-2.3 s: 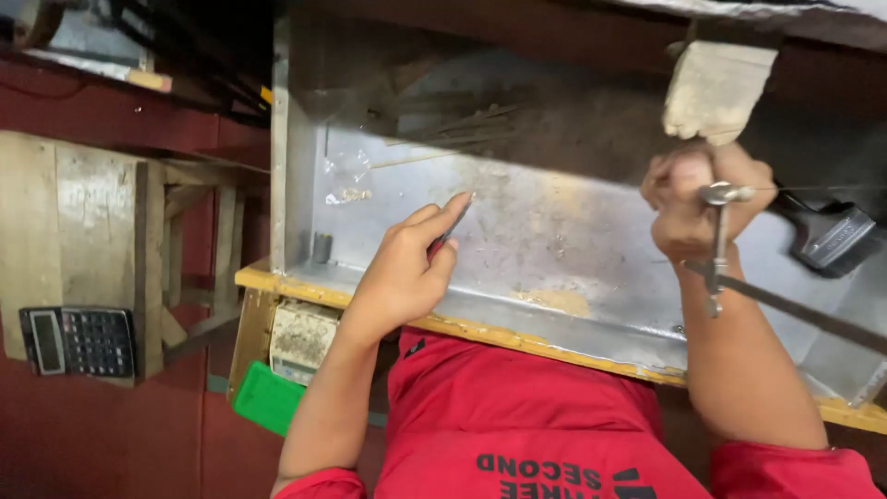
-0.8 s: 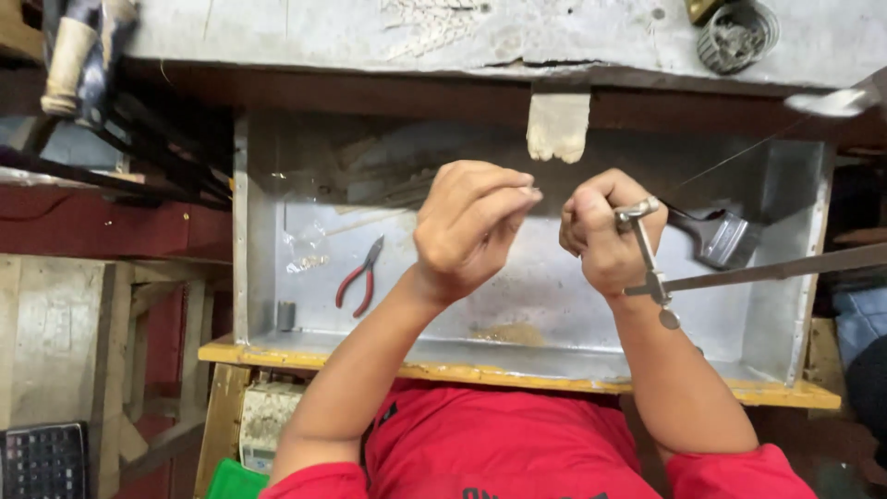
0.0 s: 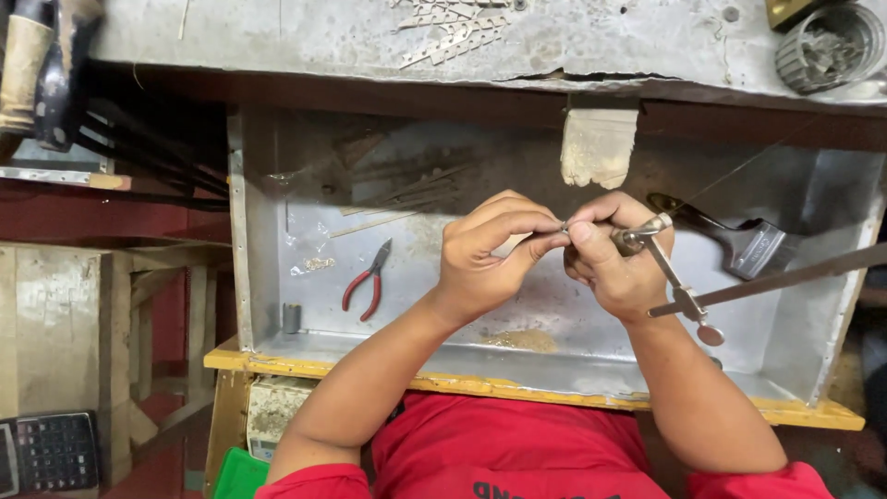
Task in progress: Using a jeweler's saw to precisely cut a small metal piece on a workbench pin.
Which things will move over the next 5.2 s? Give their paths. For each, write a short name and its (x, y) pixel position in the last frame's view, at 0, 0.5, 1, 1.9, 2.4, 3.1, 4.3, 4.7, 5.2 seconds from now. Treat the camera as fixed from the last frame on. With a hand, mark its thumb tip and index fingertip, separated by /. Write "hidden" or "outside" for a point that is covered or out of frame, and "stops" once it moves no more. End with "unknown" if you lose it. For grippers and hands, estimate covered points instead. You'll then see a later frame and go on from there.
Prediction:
jeweler's saw: (700, 291) (705, 296) (700, 299) (700, 309) (709, 304) (708, 300) (711, 316) (709, 325) (713, 314)
small metal piece: (564, 226) (565, 228) (568, 230) (567, 236) (571, 232) (573, 243) (572, 254) stops
left hand: (565, 232)/(558, 227) (568, 235)/(555, 228) (560, 230)/(558, 228) (563, 238)/(558, 236) (568, 238)/(569, 227) (576, 244)/(578, 231) (577, 258)/(576, 247) stops
right hand: (579, 223)/(571, 225) (585, 221)/(578, 221) (585, 223)/(577, 228) (580, 238)/(575, 231) (585, 228)/(575, 231) (589, 224)/(574, 236) (584, 239)/(570, 254) (587, 241)/(573, 254) (585, 244)/(568, 246)

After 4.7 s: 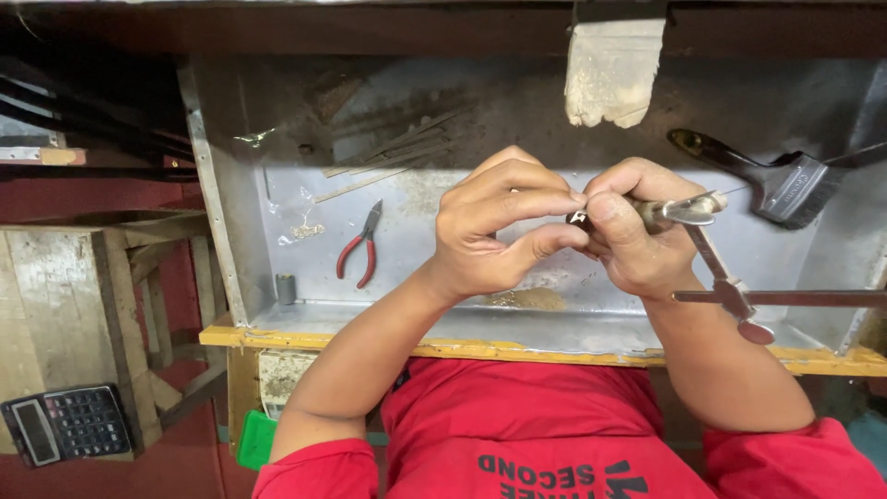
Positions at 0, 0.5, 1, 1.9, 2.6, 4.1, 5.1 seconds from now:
jeweler's saw: (741, 287) (746, 274) (743, 274) (741, 255) (749, 271) (692, 234) (724, 259)
red-handled pliers: (363, 243) (363, 243) (363, 243) (358, 244) (519, 253) hidden hidden
small metal piece: (578, 216) (579, 211) (577, 212) (588, 174) (591, 189) (571, 130) (568, 116)
left hand: (586, 233)/(582, 207) (584, 225)/(576, 201) (584, 225)/(573, 202) (369, 254)/(354, 257) (503, 264)/(539, 199) (529, 227)/(553, 125) (521, 227)/(548, 113)
right hand: (597, 194)/(580, 209) (594, 198)/(575, 200) (588, 196)/(573, 199) (602, 179)/(596, 182) (604, 190)/(605, 196) (536, 159)/(562, 189) (577, 135)/(582, 163)

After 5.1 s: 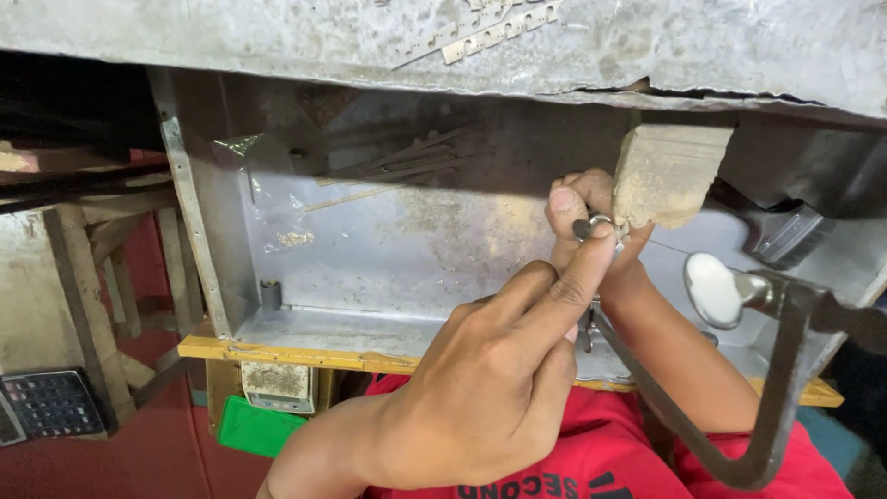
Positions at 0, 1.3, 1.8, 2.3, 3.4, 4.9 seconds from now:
jeweler's saw: (741, 360) (691, 334) (712, 349) (674, 316) (687, 321) (729, 350)
right hand: (608, 208)/(604, 221) (544, 179)/(565, 219) (551, 171)/(582, 220) (542, 174)/(574, 222) (545, 169)/(578, 220) (570, 184)/(606, 197)

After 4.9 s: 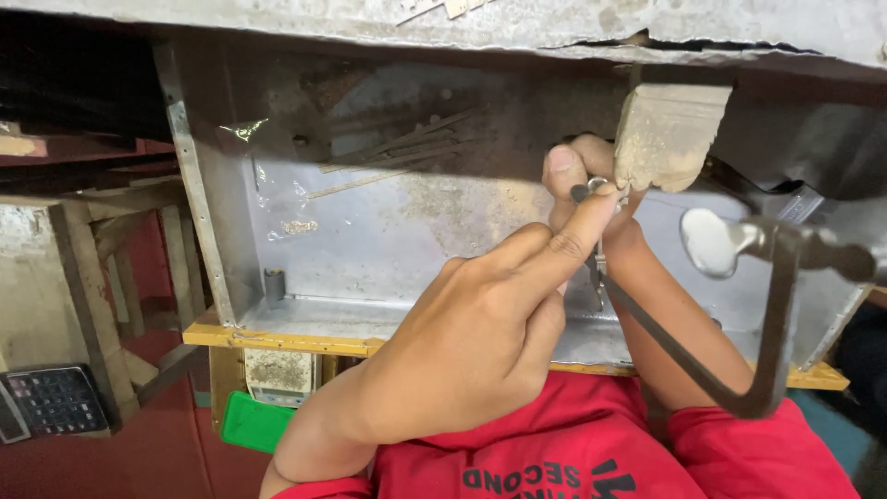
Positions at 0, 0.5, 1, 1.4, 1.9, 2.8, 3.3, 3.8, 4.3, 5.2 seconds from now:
jeweler's saw: (735, 319) (744, 330) (701, 299) (674, 283) (733, 329) (673, 286) (678, 284) (656, 271) (723, 332) (733, 342)
left hand: (548, 293)/(607, 193) (539, 285)/(609, 190) (544, 284)/(611, 190) (538, 285)/(610, 189) (543, 290)/(606, 192) (550, 297)/(613, 193) (541, 292)/(614, 191) (531, 287)/(613, 196) (515, 265)/(615, 193) (509, 253)/(610, 191)
right hand: (574, 160)/(609, 173) (597, 176)/(617, 171) (545, 149)/(585, 197) (540, 159)/(571, 210) (553, 139)/(582, 195) (553, 145)/(567, 189) (546, 142)/(582, 194) (542, 155)/(569, 199) (558, 152)/(606, 188) (550, 152)/(599, 193)

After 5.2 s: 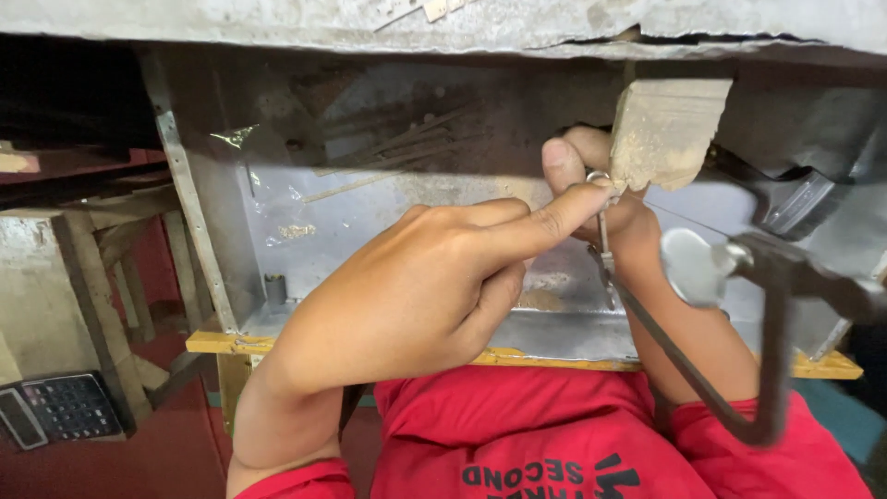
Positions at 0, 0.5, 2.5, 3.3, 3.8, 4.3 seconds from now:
jeweler's saw: (737, 341) (652, 264) (759, 304) (737, 322) (737, 327) (695, 313)
red-handled pliers: hidden hidden hidden hidden (422, 207) (460, 170)
left hand: (502, 259)/(604, 193) (499, 258)/(607, 195) (544, 296)/(599, 194) (528, 287)/(597, 195) (431, 240)/(454, 153) (456, 197)/(461, 203)
right hand: (545, 149)/(597, 190) (545, 159)/(550, 181) (631, 169)/(601, 169) (566, 140)/(593, 190) (561, 168)/(590, 197) (601, 184)/(662, 227)

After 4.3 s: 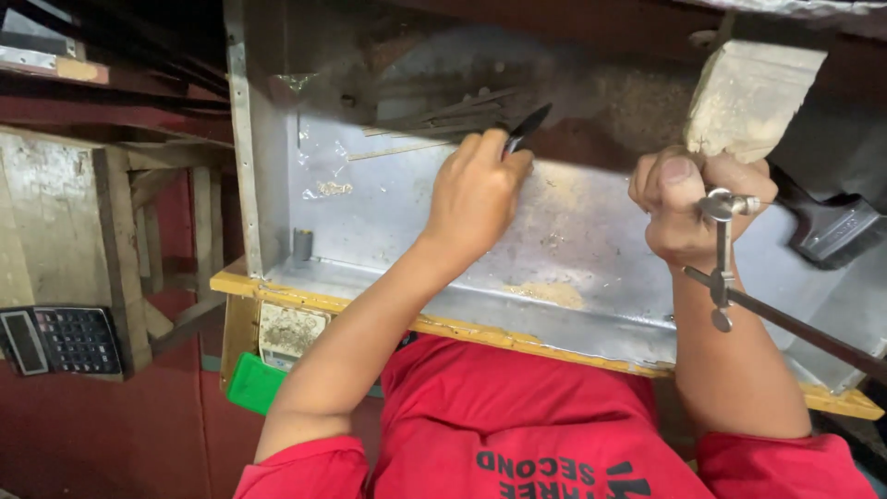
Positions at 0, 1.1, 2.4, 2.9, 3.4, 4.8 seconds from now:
jeweler's saw: (744, 291) (852, 374) (821, 361) (828, 360) (785, 335) (750, 280)
red-handled pliers: (510, 141) (573, 338) (630, 269) (608, 263) hidden hidden
small metal piece: hidden (648, 271) (664, 233) (659, 232) (677, 202) (696, 149)
left hand: (502, 169)/(506, 175) (628, 255)/(641, 285) (598, 270)/(652, 241) (576, 275)/(648, 236) (607, 277)/(648, 200) (614, 247)/(677, 150)
right hand: (665, 154)/(721, 204) (660, 271)/(635, 248) (681, 226)/(671, 221) (680, 229)/(661, 228) (683, 202)/(658, 187) (698, 175)/(682, 171)

